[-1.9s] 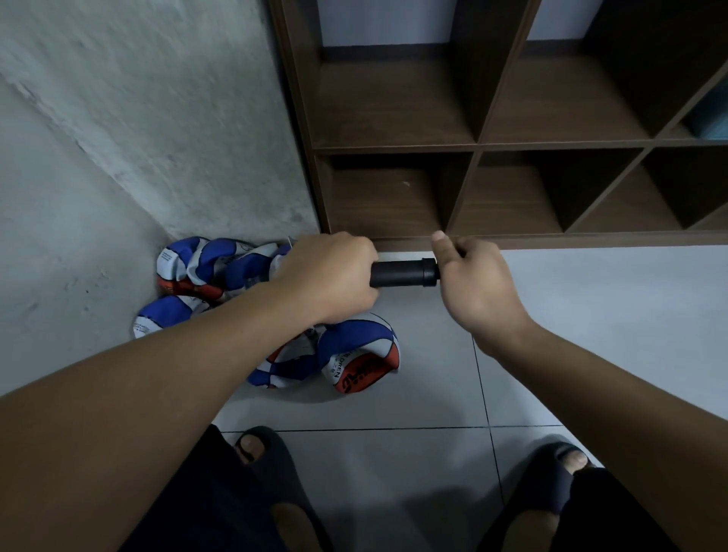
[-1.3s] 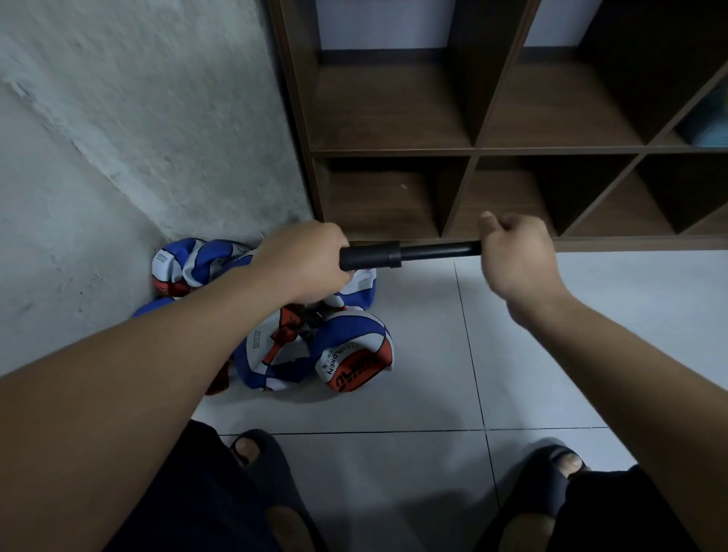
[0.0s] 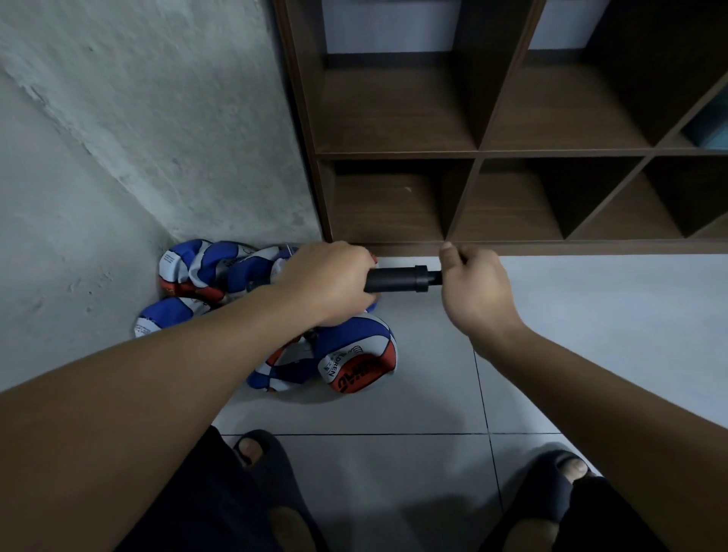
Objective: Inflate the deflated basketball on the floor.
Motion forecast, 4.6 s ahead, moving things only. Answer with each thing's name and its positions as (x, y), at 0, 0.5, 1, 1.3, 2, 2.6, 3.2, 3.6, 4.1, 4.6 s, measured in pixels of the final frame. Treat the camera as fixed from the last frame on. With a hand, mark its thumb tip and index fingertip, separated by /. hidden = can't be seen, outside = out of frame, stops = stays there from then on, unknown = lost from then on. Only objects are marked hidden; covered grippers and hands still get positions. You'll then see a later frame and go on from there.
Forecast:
black hand air pump: (387, 279) (375, 262) (393, 280) (384, 273) (386, 275) (383, 261) (386, 272) (374, 267) (384, 279) (376, 268)
left hand: (378, 286)/(358, 290) (358, 275)/(335, 280) (380, 286)/(367, 289) (374, 281)/(357, 287) (372, 285)/(364, 281) (357, 272)/(339, 280) (379, 281)/(361, 289) (352, 275)/(331, 285) (375, 287)/(357, 290) (356, 279)/(332, 288)
right hand: (452, 240)/(446, 275) (477, 231)/(478, 251) (453, 239)/(445, 274) (444, 235)/(440, 267) (441, 236)/(439, 272) (492, 224)/(491, 247) (435, 234)/(436, 265) (471, 230)/(465, 260) (435, 242)/(428, 269) (474, 228)/(462, 252)

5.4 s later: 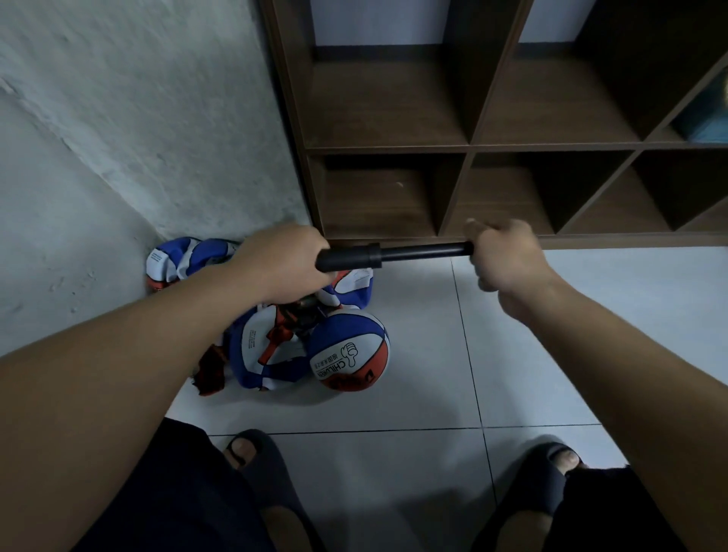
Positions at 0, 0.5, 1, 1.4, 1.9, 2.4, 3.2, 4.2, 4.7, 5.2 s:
black hand air pump: (362, 257) (377, 274) (370, 256) (376, 264) (378, 260) (384, 276) (380, 260) (379, 268) (377, 274) (374, 259)
left hand: (337, 268)/(315, 277) (365, 285)/(350, 287) (340, 268)/(326, 275) (363, 273)/(350, 279) (364, 269)/(340, 277) (377, 281)/(357, 282) (365, 272)/(346, 280) (361, 278)/(342, 280) (364, 288)/(351, 289) (355, 273)/(333, 281)
right hand: (469, 220)/(470, 240) (431, 230)/(427, 261) (473, 222)/(474, 241) (434, 218)/(429, 251) (454, 223)/(455, 249) (437, 237)/(426, 261) (462, 212)/(461, 249) (460, 224)/(449, 253) (427, 233)/(429, 267) (461, 206)/(451, 239)

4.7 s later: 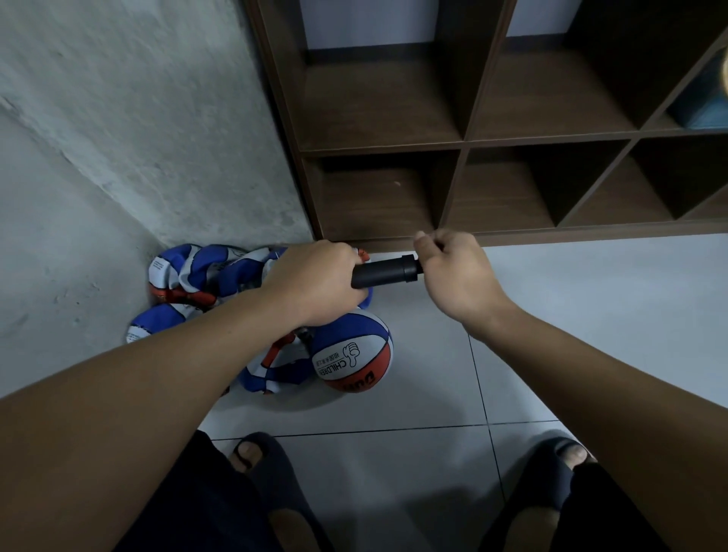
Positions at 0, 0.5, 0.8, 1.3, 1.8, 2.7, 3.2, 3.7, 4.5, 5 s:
black hand air pump: (373, 273) (370, 259) (370, 273) (359, 256) (371, 275) (373, 269) (363, 251) (370, 274) (371, 257) (345, 260)
left hand: (361, 288)/(348, 290) (352, 273)/(330, 282) (357, 285)/(343, 288) (327, 274)/(309, 281) (356, 288)/(343, 291) (359, 279)/(348, 285) (337, 264)/(319, 274) (357, 279)/(347, 280) (355, 267)/(334, 274) (344, 271)/(324, 275)
right hand: (421, 231)/(424, 264) (453, 202)/(446, 236) (416, 232)/(414, 260) (474, 212)/(472, 234) (419, 233)/(410, 257) (429, 224)/(424, 255) (481, 231)/(479, 233) (425, 246)/(415, 264) (452, 216)/(444, 239) (393, 183)/(382, 231)

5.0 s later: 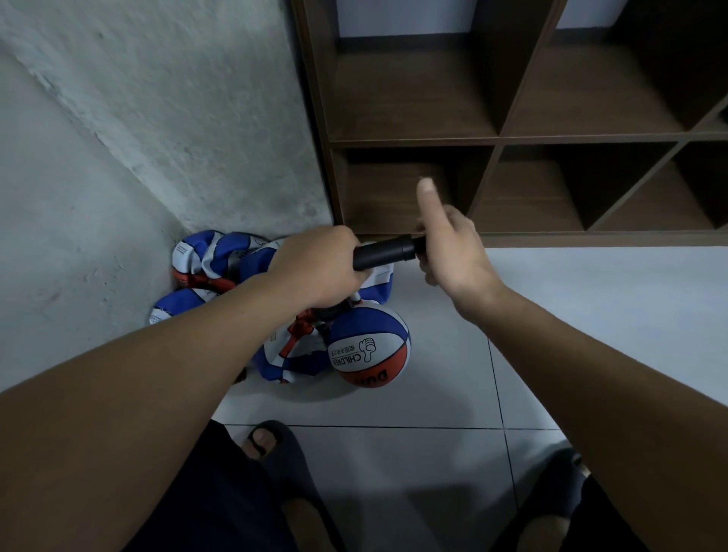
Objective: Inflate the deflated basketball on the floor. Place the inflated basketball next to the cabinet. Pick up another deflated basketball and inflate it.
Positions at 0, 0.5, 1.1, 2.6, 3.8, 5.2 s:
black hand air pump: (374, 254) (325, 269) (369, 291) (353, 181) (311, 218) (328, 162)
blue, white and red basketball: (369, 345) (360, 342) (393, 342) (459, 303) (505, 256) (505, 256)
blue, white and red basketball: (374, 281) (374, 281) (374, 281) (374, 281) (374, 281) (396, 288)
left hand: (371, 266)/(350, 268) (317, 291)/(302, 287) (373, 312)/(367, 309) (362, 216)/(358, 213) (304, 241)/(298, 230) (337, 201)/(333, 191)
right hand: (432, 177)/(415, 226) (343, 350)/(377, 303) (394, 373)/(402, 301) (434, 333)/(471, 269) (441, 267)/(451, 231) (401, 290)/(425, 267)

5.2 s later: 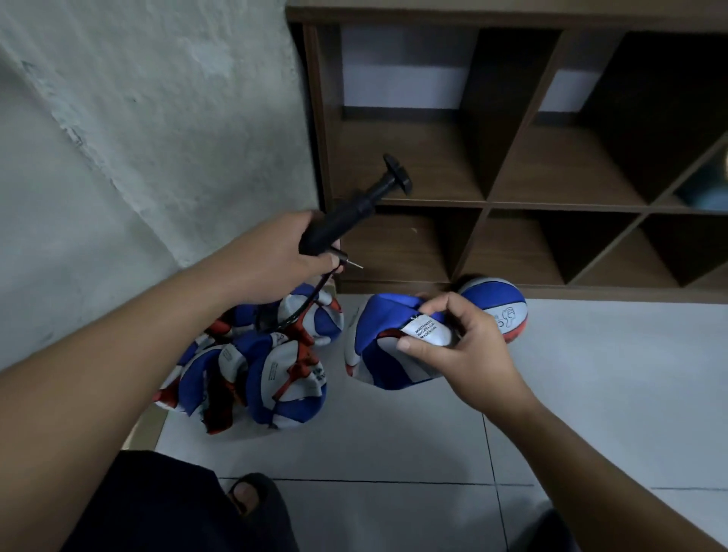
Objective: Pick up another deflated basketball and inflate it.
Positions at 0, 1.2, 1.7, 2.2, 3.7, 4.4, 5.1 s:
black hand air pump: (336, 224) (390, 267) (398, 282) (397, 271) (387, 275) (399, 282) (369, 300)
blue, white and red basketball: (395, 341) (404, 345) (403, 349) (397, 349) (405, 386) (405, 384) (393, 389)
left hand: (342, 259)/(338, 249) (389, 300)/(382, 287) (390, 309)/(385, 299) (388, 303)/(391, 294) (388, 310)/(386, 297) (390, 311)/(387, 300) (361, 339)/(379, 317)
right hand: (400, 344)/(421, 321) (389, 340)/(395, 318) (387, 344)/(392, 321) (386, 336)/(392, 318) (396, 316)/(387, 325) (399, 317)/(391, 321) (392, 357)/(385, 350)

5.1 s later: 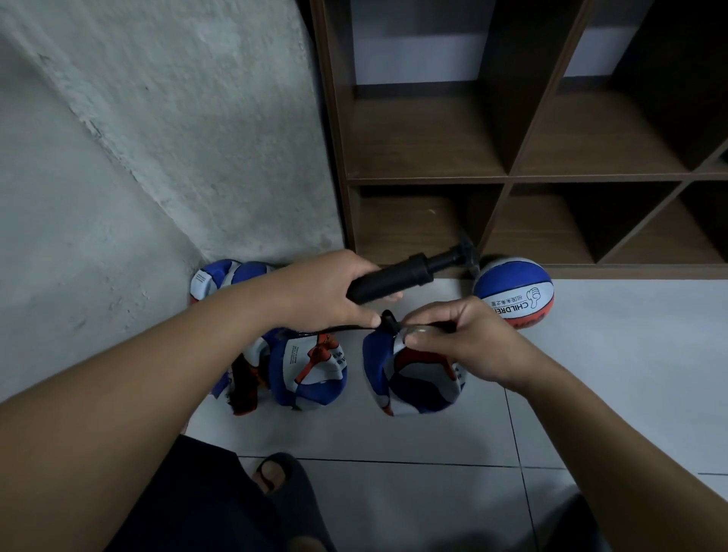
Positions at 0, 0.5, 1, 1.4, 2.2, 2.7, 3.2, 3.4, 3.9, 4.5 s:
black hand air pump: (388, 280) (385, 315) (401, 328) (397, 333) (419, 337) (411, 335) (403, 337) (402, 326) (406, 340) (410, 327)
blue, white and red basketball: (414, 369) (418, 399) (407, 378) stops
left hand: (380, 320)/(398, 297) (392, 343)/(371, 341) (395, 347)/(379, 343) (386, 350)/(374, 344) (416, 344)/(399, 346) (395, 343)/(370, 347) (386, 343)/(378, 346) (379, 338)/(364, 338) (389, 343)/(379, 347) (386, 332)/(367, 339)
right hand: (412, 338)/(405, 331) (418, 378)/(411, 372) (481, 327)/(456, 301) (443, 320)/(439, 329) (477, 312)/(467, 327) (511, 330)/(503, 333) (447, 319)/(441, 339) (501, 319)/(502, 323) (456, 317)/(446, 333) (501, 317)/(489, 319)

